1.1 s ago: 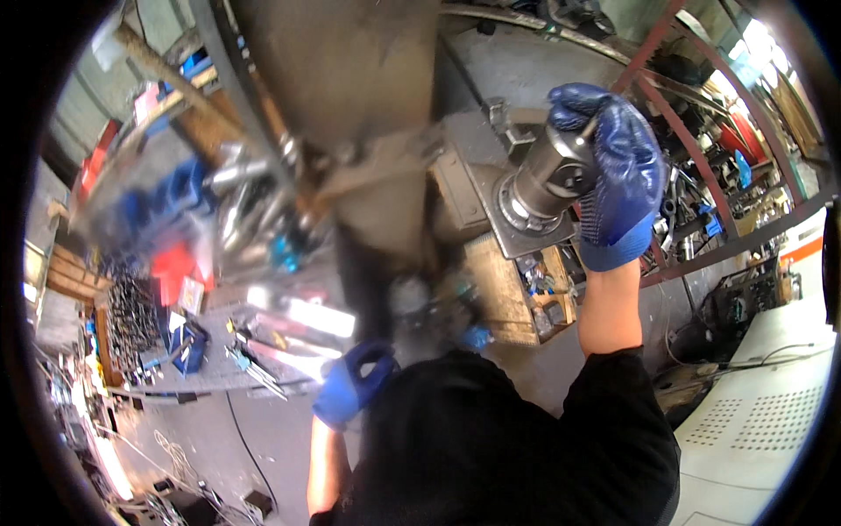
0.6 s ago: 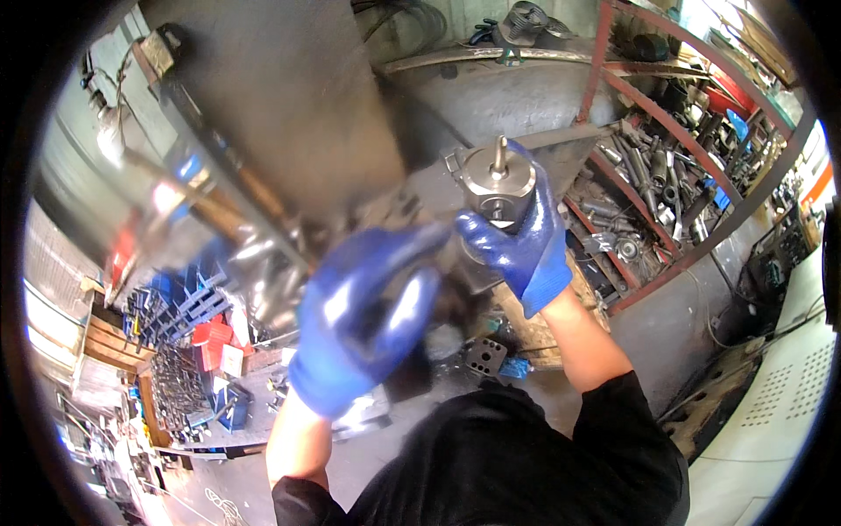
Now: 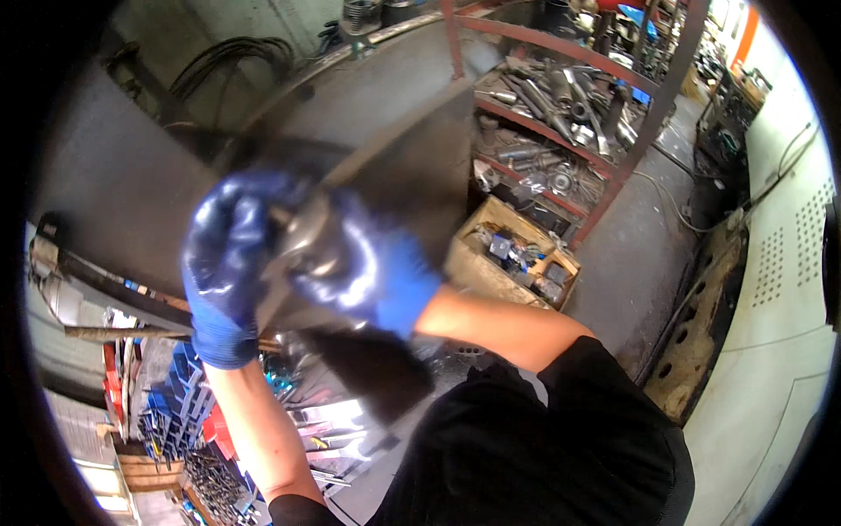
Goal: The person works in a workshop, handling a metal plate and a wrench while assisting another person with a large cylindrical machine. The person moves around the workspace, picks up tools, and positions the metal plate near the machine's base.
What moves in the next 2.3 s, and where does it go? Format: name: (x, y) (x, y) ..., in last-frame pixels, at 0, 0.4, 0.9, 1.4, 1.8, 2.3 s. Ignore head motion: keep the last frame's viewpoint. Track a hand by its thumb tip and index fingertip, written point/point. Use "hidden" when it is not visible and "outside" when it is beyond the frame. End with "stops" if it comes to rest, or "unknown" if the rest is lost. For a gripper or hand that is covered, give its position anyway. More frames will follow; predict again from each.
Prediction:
cylindrical steel tool holder: (301, 237) (289, 238) (287, 240) (290, 247) (302, 242) (325, 221)
left hand: (254, 204)/(271, 187) (239, 218)/(258, 200) (228, 211)/(251, 212) (226, 219)/(245, 199) (247, 213)/(265, 194) (309, 231)/(268, 190)
right hand: (296, 281)/(318, 192) (295, 286)/(319, 191) (291, 284)/(315, 195) (292, 288)/(313, 198) (304, 293)/(317, 187) (329, 268)/(330, 204)

